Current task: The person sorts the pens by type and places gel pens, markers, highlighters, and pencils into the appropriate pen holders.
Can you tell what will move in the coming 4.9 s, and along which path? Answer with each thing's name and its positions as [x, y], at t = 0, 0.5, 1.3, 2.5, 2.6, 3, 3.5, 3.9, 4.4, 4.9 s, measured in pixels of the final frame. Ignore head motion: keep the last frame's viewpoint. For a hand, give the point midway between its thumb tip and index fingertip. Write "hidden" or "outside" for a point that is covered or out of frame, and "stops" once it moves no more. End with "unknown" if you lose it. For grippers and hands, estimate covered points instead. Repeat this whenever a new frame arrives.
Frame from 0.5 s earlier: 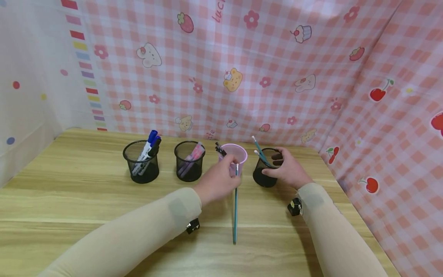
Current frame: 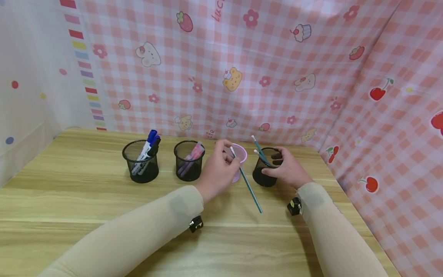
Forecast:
teal pencil with white eraser: [246, 181] [249, 158] [244, 140] [252, 149] [253, 149] [257, 153] [263, 157] stops
left hand: [234, 151] [230, 137] [225, 124] [234, 133] [235, 133] [237, 136] [240, 140] [245, 150] [248, 167] [238, 183]

